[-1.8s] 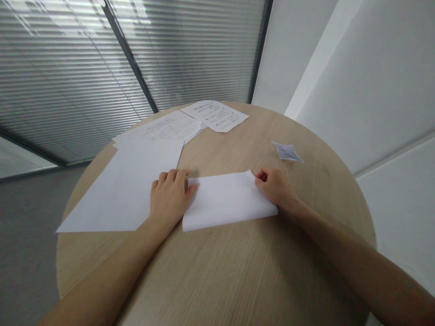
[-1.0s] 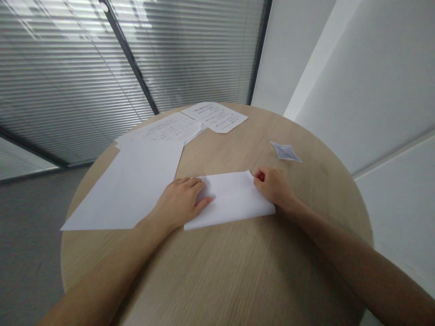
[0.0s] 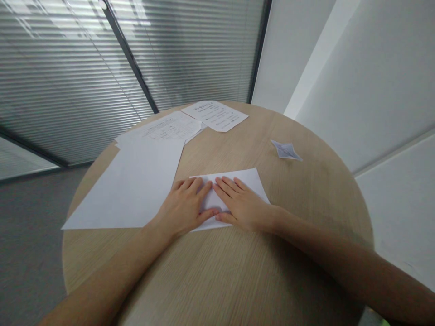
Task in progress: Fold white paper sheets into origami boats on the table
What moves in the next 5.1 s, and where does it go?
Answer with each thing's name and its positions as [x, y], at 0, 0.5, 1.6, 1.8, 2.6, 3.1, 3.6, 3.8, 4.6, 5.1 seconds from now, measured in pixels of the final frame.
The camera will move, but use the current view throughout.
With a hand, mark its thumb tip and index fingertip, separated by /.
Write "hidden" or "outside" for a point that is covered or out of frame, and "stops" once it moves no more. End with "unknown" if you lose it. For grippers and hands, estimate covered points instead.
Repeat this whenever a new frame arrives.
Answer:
folded white paper sheet: [227, 197] [227, 197] [227, 195] [228, 195] [228, 198] [226, 182] stops
left hand: [220, 211]/[212, 187] [221, 226]/[212, 186] [236, 225]/[228, 187] [234, 225]/[228, 188] [206, 228]/[209, 192] [214, 204]/[209, 179] [217, 205]/[207, 179] [217, 206]/[208, 180] [217, 207]/[208, 180] [216, 207]/[219, 193]
right hand: [213, 218]/[214, 186] [223, 225]/[219, 193] [231, 220]/[227, 191] [233, 220]/[230, 192] [265, 213]/[249, 199] [233, 237]/[223, 205] [234, 251]/[224, 207] [243, 246]/[235, 202] [268, 190]/[264, 195] [264, 190]/[257, 192]

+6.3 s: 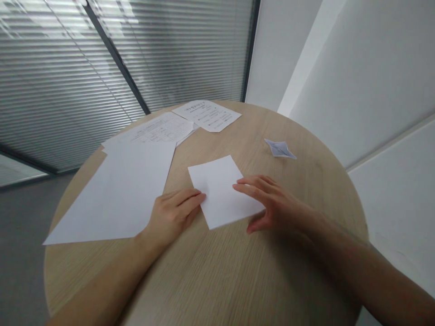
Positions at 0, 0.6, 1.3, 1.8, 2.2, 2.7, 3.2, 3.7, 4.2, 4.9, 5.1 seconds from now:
folded white paper sheet: [222, 190] [221, 187] [226, 191] [226, 196] [227, 195] [227, 195] [228, 199] stops
left hand: [200, 202]/[204, 199] [200, 204]/[204, 206] [201, 200]/[192, 170] [206, 205]/[210, 201] [206, 204]/[209, 202] [208, 204]/[208, 201] [209, 208]/[212, 200] [213, 210]/[212, 193] stops
right hand: [244, 233]/[233, 189] [248, 207]/[242, 205] [244, 192]/[251, 197] [243, 191]/[243, 190] [245, 191]/[244, 192] [246, 191]/[241, 182] stops

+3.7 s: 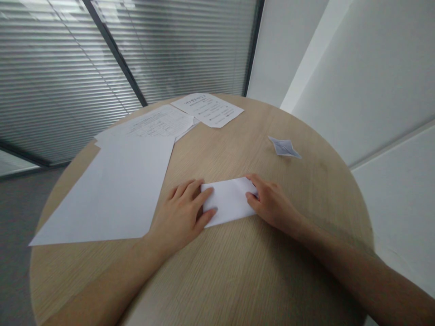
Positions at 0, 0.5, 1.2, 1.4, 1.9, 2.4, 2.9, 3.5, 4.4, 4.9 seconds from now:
left hand: [213, 210]/[212, 192] [213, 211]/[212, 194] [213, 211]/[209, 194] [213, 211]/[209, 193] [216, 218]/[209, 193] [218, 220]/[211, 193] [210, 222]/[210, 192] [213, 224]/[208, 191] stops
right hand: [249, 193]/[242, 181] [249, 193]/[243, 181] [248, 192]/[243, 179] [247, 192]/[243, 179] [248, 191]/[246, 171] [227, 214]/[218, 195] [228, 217]/[226, 190] [213, 221]/[214, 189] [250, 209]/[238, 189] [259, 209]/[246, 188]

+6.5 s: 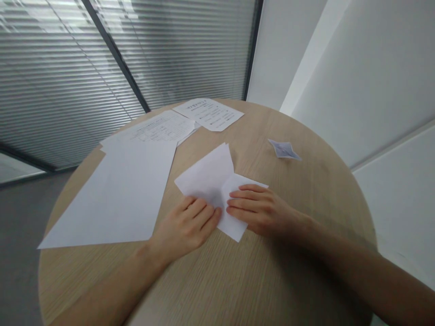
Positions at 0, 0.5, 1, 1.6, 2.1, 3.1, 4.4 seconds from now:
left hand: [215, 217]/[220, 214] [216, 224]/[217, 215] [214, 232]/[219, 224] [214, 234]/[219, 230] [214, 234]/[220, 226] [214, 233]/[226, 221] [214, 236]/[222, 226]
right hand: [239, 215]/[228, 215] [249, 209]/[236, 215] [240, 201]/[252, 209] [238, 190]/[240, 191] [235, 188]/[239, 189] [230, 187]/[236, 185] [227, 182]/[236, 180]

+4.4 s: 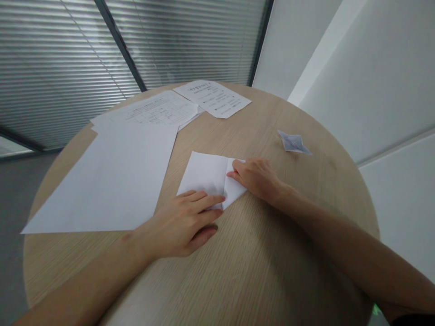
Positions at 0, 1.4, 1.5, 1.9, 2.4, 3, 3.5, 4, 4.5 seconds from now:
left hand: [215, 228]/[223, 218] [218, 232]/[228, 210] [217, 232]/[229, 209] [217, 232]/[228, 209] [217, 232]/[227, 209] [216, 233]/[227, 209] [215, 237]/[228, 213] [209, 235]/[230, 215] [201, 225]/[223, 213]
right hand: [229, 173]/[238, 171] [228, 226]/[224, 192] [229, 243]/[226, 197] [237, 247]/[236, 192] [246, 229]/[253, 183] [228, 246]/[232, 197] [244, 218]/[250, 184] [232, 198]/[240, 168] [228, 204]/[235, 170]

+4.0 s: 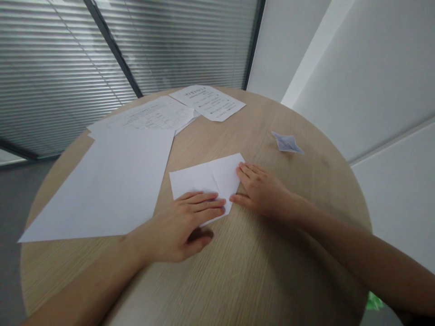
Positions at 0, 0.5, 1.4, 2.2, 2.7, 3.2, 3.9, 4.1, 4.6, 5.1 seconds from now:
folded white paper sheet: [209, 186] [209, 185] [215, 183] [215, 183] stops
left hand: [208, 237]/[228, 215] [199, 227]/[222, 215] [201, 193]/[201, 196] [206, 185]/[202, 187] [205, 184]/[202, 183] [209, 187]/[205, 189] [217, 203]/[216, 181] [220, 205]/[216, 180] [220, 204]/[215, 177] [227, 209]/[214, 176]
right hand: [229, 199]/[237, 170] [226, 205]/[232, 172] [226, 212]/[229, 181] unknown

